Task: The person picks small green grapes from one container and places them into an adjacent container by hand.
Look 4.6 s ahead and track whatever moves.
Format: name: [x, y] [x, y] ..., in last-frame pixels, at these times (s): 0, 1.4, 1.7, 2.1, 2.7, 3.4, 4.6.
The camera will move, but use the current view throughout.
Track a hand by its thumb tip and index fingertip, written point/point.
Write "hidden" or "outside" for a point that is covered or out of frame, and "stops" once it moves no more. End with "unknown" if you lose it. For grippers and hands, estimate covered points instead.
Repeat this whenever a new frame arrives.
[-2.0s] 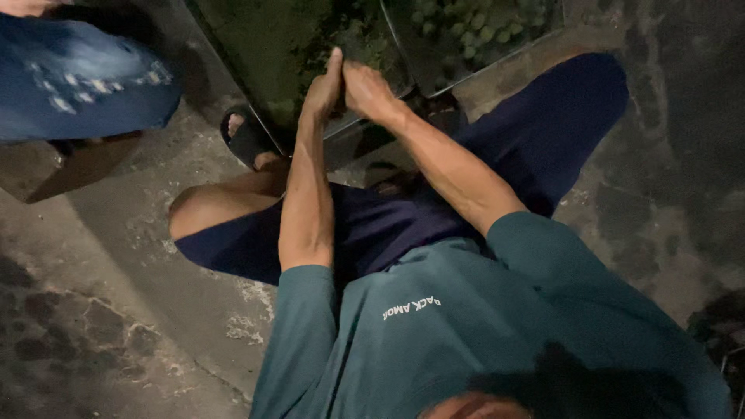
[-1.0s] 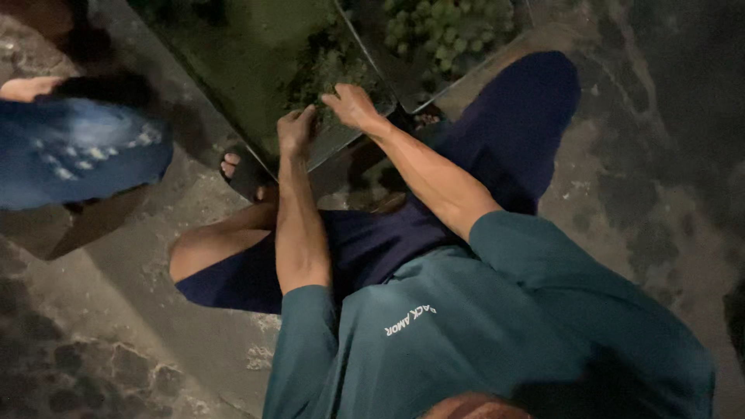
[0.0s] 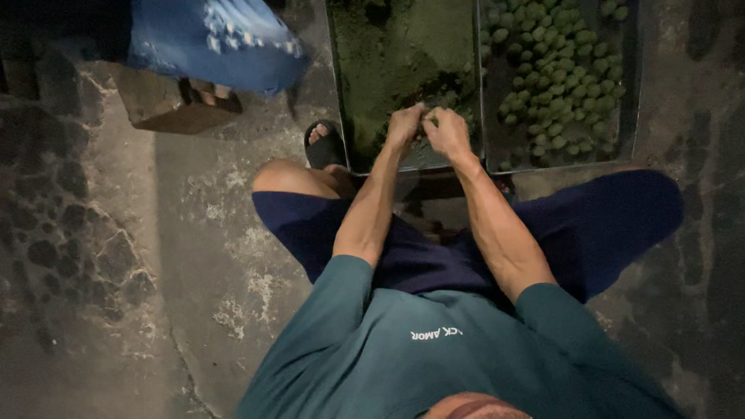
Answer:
left hand: [419, 101]/[422, 112] [411, 105]/[413, 99] [407, 104]/[410, 102] [397, 102]/[396, 123] [395, 104]/[398, 123] [398, 102]/[406, 114] [401, 100]/[413, 104]
right hand: [424, 118]/[429, 114] [426, 123]/[424, 110] [425, 120]/[425, 115] [458, 98]/[456, 106] [447, 111]/[443, 128] [452, 101]/[447, 112] [460, 105]/[450, 104]

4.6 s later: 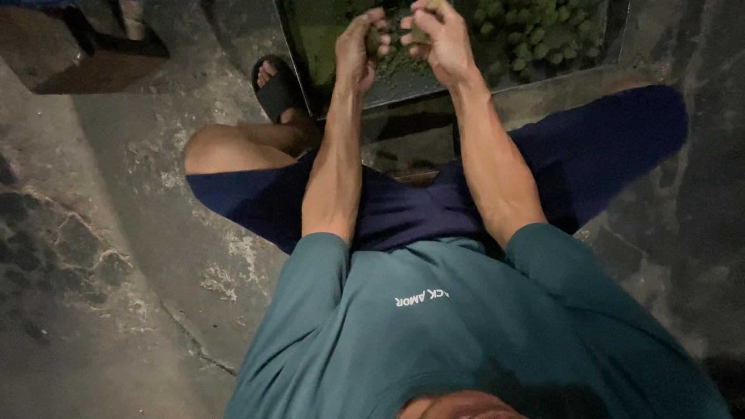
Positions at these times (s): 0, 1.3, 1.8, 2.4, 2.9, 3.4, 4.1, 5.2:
handful of small green grapes: [419, 40] [404, 48] [434, 39] [441, 38] [433, 46] hidden hidden hidden
left hand: [358, 16]/[375, 19] [389, 31]/[401, 29] [379, 36]/[379, 25] [351, 54]/[346, 42] [354, 56]/[353, 46] [364, 54]/[348, 38] [340, 68]/[330, 58] [345, 98]/[335, 103]
right hand: [431, 16]/[419, 16] [399, 46]/[395, 25] [438, 19]/[431, 16] [457, 12]/[443, 12] [450, 31]/[439, 28] [479, 6]/[480, 3] [419, 60]/[422, 33] [396, 98]/[379, 87]

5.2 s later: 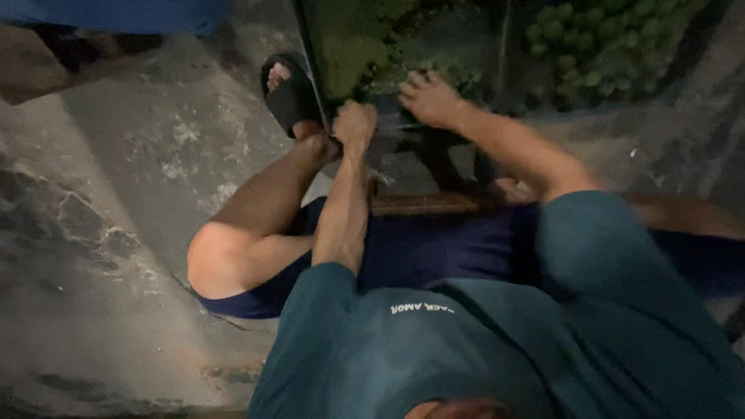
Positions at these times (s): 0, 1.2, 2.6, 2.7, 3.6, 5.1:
left hand: [361, 104]/[349, 106] [443, 43]/[445, 3] [430, 72]/[427, 60] [440, 72]/[439, 63] [450, 33]/[435, 57] [449, 31]/[454, 38]
right hand: [418, 111]/[400, 95] outside [474, 91]/[478, 94] [475, 86]/[478, 81] [461, 47]/[469, 51] [466, 29]/[462, 36]

